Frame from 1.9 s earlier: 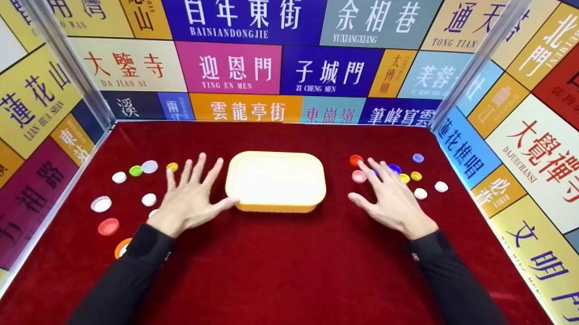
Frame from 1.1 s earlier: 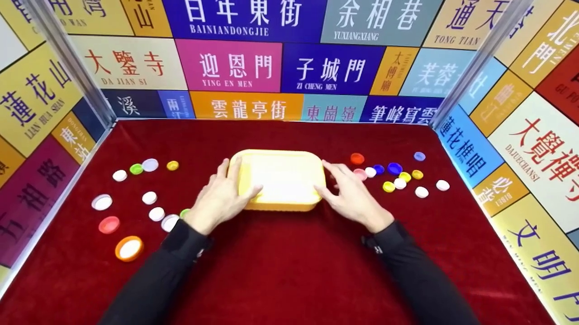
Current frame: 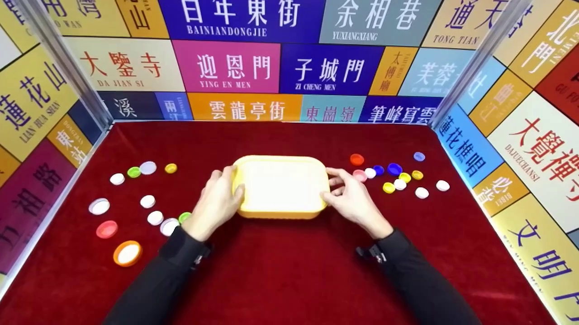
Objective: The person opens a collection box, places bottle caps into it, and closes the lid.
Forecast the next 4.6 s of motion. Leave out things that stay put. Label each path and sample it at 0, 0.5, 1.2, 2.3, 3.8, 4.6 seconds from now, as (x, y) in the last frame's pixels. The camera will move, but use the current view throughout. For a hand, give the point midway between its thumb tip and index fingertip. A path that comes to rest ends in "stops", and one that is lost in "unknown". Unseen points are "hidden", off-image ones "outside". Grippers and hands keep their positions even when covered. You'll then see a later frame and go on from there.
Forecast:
yellow plastic box: (280, 193) (287, 202) (294, 217) (295, 224) (295, 223) (297, 220)
yellow plastic lid: (280, 184) (287, 194) (294, 208) (295, 217) (295, 212) (301, 170)
left hand: (245, 171) (247, 177) (254, 191) (255, 199) (254, 196) (256, 204)
right hand: (329, 178) (336, 182) (344, 195) (345, 205) (337, 231) (352, 184)

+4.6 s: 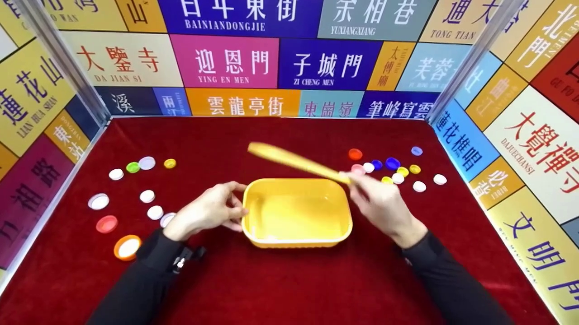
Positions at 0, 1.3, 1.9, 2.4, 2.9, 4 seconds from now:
yellow plastic lid: (300, 163) (317, 144) stops
left hand: (255, 198) (256, 199) (256, 198) (255, 198) (255, 197) (176, 276)
right hand: (351, 177) (347, 157) (348, 157) (347, 182) (345, 199) (344, 199)

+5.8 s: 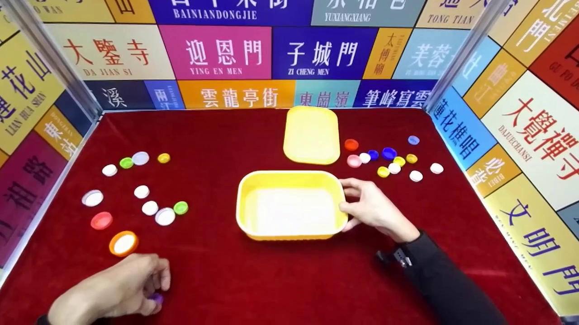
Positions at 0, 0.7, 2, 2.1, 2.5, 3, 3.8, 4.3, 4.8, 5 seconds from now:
purple bottle cap: hidden (220, 219) (310, 208) stops
yellow bottle cap: (164, 158) (164, 158) (164, 158) (164, 158) (164, 158) (164, 158) hidden hidden hidden (180, 164)

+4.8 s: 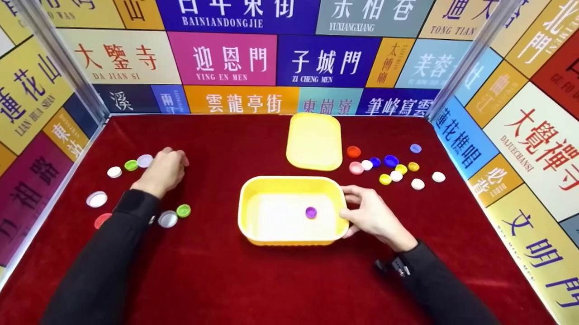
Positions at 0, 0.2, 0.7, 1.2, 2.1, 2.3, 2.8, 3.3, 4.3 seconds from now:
yellow bottle cap: hidden (184, 168) (213, 177) (260, 200) (283, 225) stops
left hand: (190, 162) (196, 165) (228, 174) (271, 197) (293, 213) (292, 211) (285, 207) (252, 190) (199, 209)

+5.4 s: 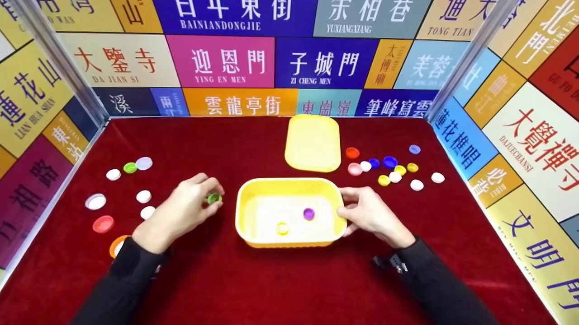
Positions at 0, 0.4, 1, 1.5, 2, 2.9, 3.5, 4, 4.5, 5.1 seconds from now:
green bottle cap: (213, 198) (238, 198) (269, 210) (270, 215) stops
translucent white bottle cap: (164, 222) (164, 222) (164, 222) (164, 222) (164, 222) (164, 222) (164, 222) (164, 223) (166, 223) (190, 203)
left hand: (227, 195) (252, 195) (281, 207) (283, 211) (283, 210) (259, 193) (202, 204) (177, 219) (178, 219) (203, 198)

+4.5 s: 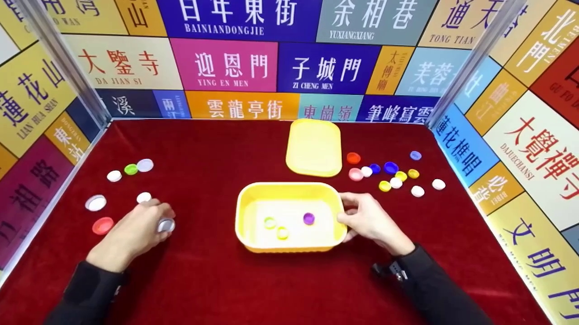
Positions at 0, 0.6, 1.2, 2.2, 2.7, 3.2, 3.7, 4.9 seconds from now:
translucent white bottle cap: (166, 226) (190, 206) (238, 193) (278, 214) stops
left hand: (178, 222) (203, 201) (249, 188) (288, 209) (289, 206) (283, 195) (240, 163) (161, 164)

